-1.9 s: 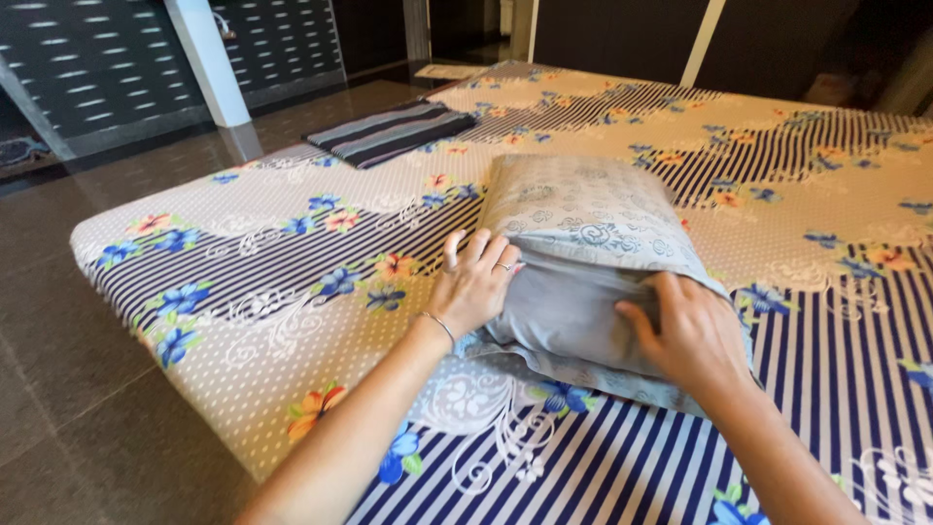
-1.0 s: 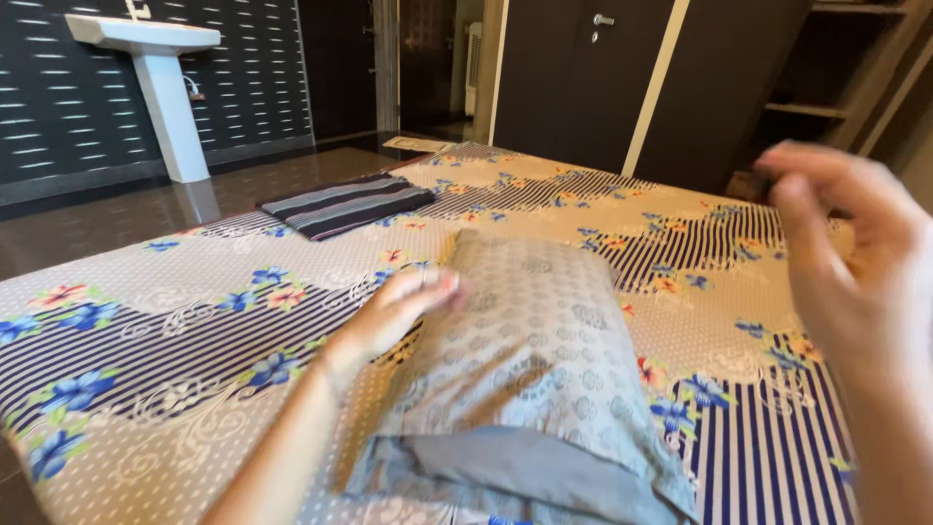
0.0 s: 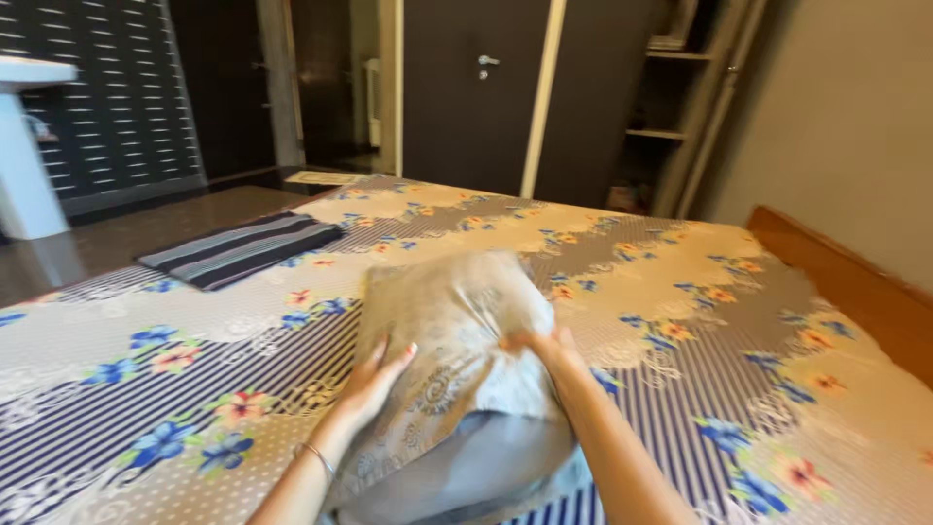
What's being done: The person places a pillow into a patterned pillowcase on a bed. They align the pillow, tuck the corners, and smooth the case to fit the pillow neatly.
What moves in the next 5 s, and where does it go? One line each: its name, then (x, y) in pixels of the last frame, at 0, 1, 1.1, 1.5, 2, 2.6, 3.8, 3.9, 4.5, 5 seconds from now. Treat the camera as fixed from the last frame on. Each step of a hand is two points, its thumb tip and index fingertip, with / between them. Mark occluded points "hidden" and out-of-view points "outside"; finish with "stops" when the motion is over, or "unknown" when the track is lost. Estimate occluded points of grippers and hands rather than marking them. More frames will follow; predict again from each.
pillow in grey patterned case: (459, 379) outside outside outside outside outside outside outside outside hidden
grey patterned pillowcase: hidden hidden hidden hidden hidden hidden hidden outside outside (405, 445)
white pillow: hidden hidden hidden hidden hidden hidden hidden hidden outside (633, 366)
left hand: (415, 350)/(382, 332) outside outside outside outside outside outside outside (667, 67)/(677, 96) (291, 193)/(294, 213)
right hand: (511, 344)/(519, 325) outside outside outside outside unknown

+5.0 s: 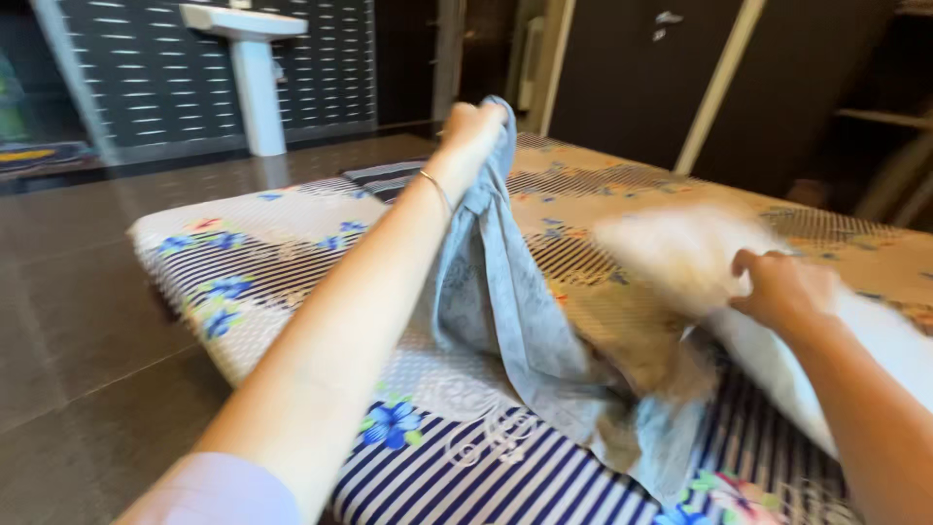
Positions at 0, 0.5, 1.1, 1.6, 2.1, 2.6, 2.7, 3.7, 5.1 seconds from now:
grey patterned pillowcase: (547, 335) (533, 333) (435, 210) (205, 224) outside outside outside (220, 186) (544, 319)
white pillow: (787, 314) (793, 339) stops
left hand: (498, 115)/(495, 133) (509, 118)/(516, 138) (360, 80)/(346, 46) outside outside outside unknown
right hand: (738, 300)/(742, 268) (518, 257)/(536, 204) (497, 67)/(492, 64) (348, 162)/(338, 153) (230, 163)/(203, 153) outside outside outside (641, 367)/(638, 354)

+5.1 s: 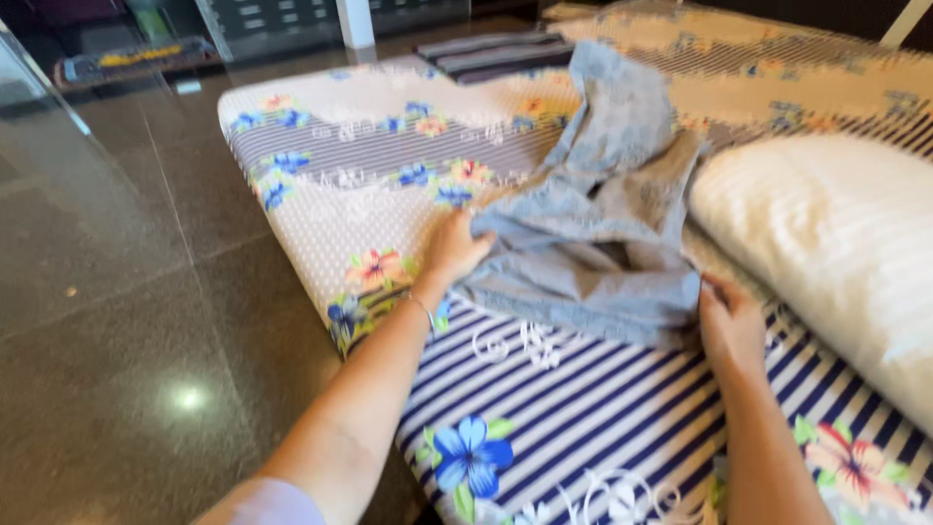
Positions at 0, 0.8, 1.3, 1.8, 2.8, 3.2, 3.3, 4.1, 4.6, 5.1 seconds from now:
grey patterned pillowcase: (598, 219) (583, 233) (608, 184) (582, 177) (618, 26) (589, 103) (583, 113) (567, 66) (547, 134) (544, 140)
left hand: (493, 232)/(481, 213) (468, 258)/(454, 205) (417, 192)/(446, 176) (480, 108)/(493, 133) outside (484, 15)/(479, 32) (519, 11)/(514, 26) (455, 10)/(455, 19) (428, 143)/(438, 140) (421, 170)/(419, 162)
right hand: (709, 288)/(712, 273) (709, 314)/(719, 300) (770, 296)/(788, 281) (701, 194)/(690, 205) outside (785, 34)/(751, 64) (745, 59)/(724, 74) (720, 81)/(716, 70) (679, 221)/(680, 206) (687, 243)/(691, 244)

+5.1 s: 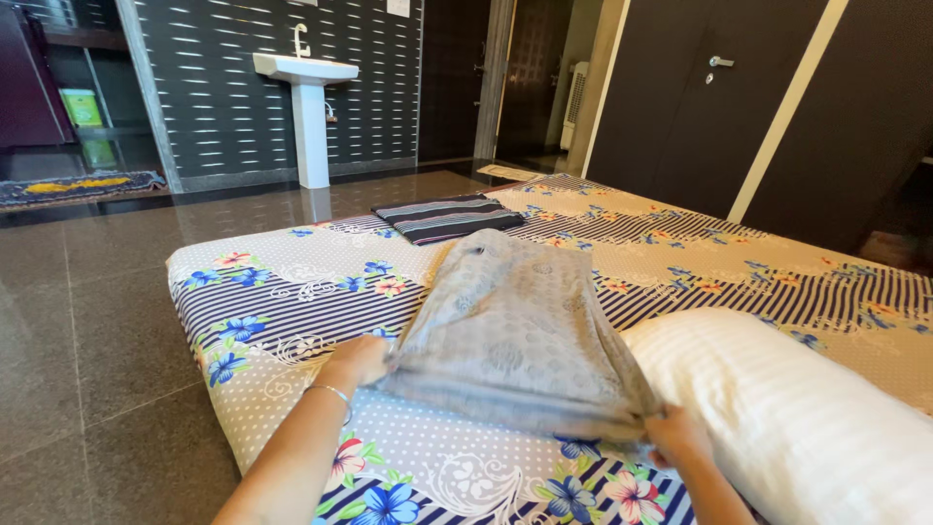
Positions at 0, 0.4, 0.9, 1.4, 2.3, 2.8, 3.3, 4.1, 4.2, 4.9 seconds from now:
grey patterned pillowcase: (513, 332) (508, 348) (538, 341) (523, 339) (523, 339) (523, 339) (523, 339) (523, 339) (523, 339) (517, 315)
white pillow: (780, 420) (780, 420) (780, 420) (894, 479) (893, 486) outside outside outside outside (572, 497)
left hand: (393, 359)/(389, 348) (416, 392)/(415, 348) (464, 397)/(472, 369) (455, 394)/(461, 369) (463, 397)/(465, 375) (473, 395)/(473, 372) (475, 382)/(482, 377) (420, 346)/(439, 346) (427, 344)/(442, 347) (457, 385)/(454, 362)
right hand: (654, 421)/(655, 419) (652, 450)/(658, 443) (711, 464)/(703, 429) (772, 463)/(768, 404) (793, 452)/(805, 401) outside (619, 442)/(635, 406) (711, 483)/(734, 509) (713, 485)/(741, 508) (633, 392)/(657, 390)

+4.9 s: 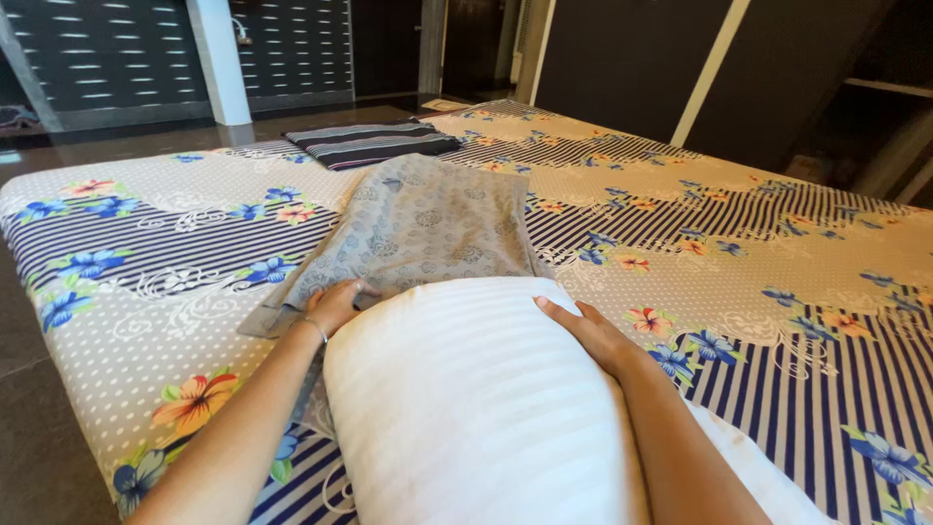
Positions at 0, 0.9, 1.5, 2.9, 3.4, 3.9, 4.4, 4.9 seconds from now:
grey patterned pillowcase: (423, 233) (431, 217) (447, 213) (468, 215) (458, 207) (446, 220) (437, 215) (456, 215)
white pillow: (488, 416) (499, 388) (499, 384) (532, 372) (586, 388) (596, 409) (605, 403) (606, 403)
left hand: (377, 317)/(375, 295) (471, 273)/(476, 274) (499, 267)/(506, 256) (445, 273)/(451, 253) (422, 273)/(420, 264) (408, 274)/(409, 265) (415, 290)/(414, 278) (443, 296)/(440, 292)
right hand: (542, 305)/(574, 305) (535, 309)/(569, 298) (522, 319)/(531, 303) (624, 297)/(621, 261) (429, 336)/(466, 289) (417, 347)/(434, 321) (461, 280)/(463, 261) (457, 293)/(461, 288)

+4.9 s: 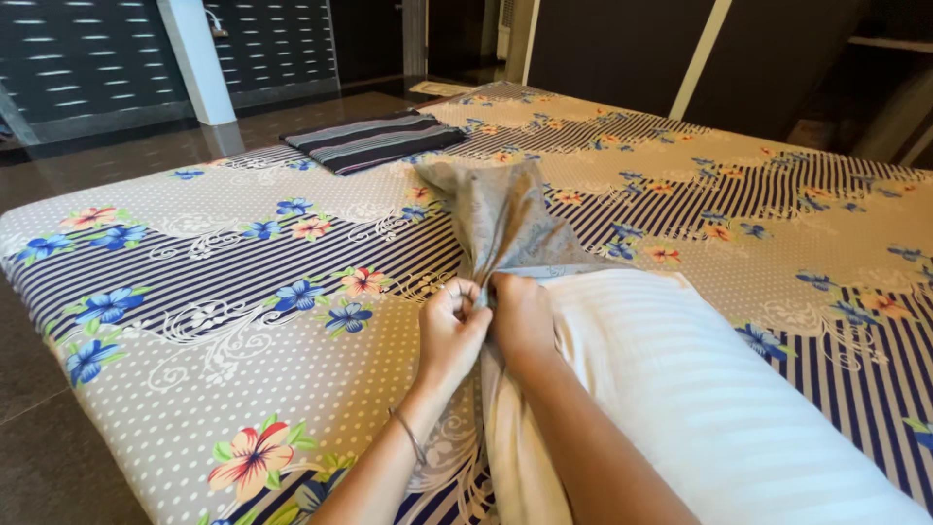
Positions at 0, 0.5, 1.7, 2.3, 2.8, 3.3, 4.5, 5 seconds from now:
grey patterned pillowcase: (507, 226) (531, 234) (504, 247) (553, 238) (533, 243) (541, 258) (544, 274) (555, 261)
white pillow: (663, 408) (614, 394) (603, 433) (596, 391) (572, 400) (699, 461) (710, 505) (634, 470)
left hand: (482, 304)/(479, 300) (508, 317)/(500, 287) (629, 240)/(629, 240) (697, 283)/(706, 281) (566, 308)/(575, 282) (447, 336)/(432, 314) (470, 401)/(462, 375) (603, 310)/(615, 283)
right hand: (495, 300)/(498, 294) (661, 277)/(664, 263) (639, 300)/(657, 283) (634, 300)/(629, 282) (639, 312)/(644, 322) (447, 433)/(473, 329) (519, 390)/(516, 358) (680, 307)/(689, 312)

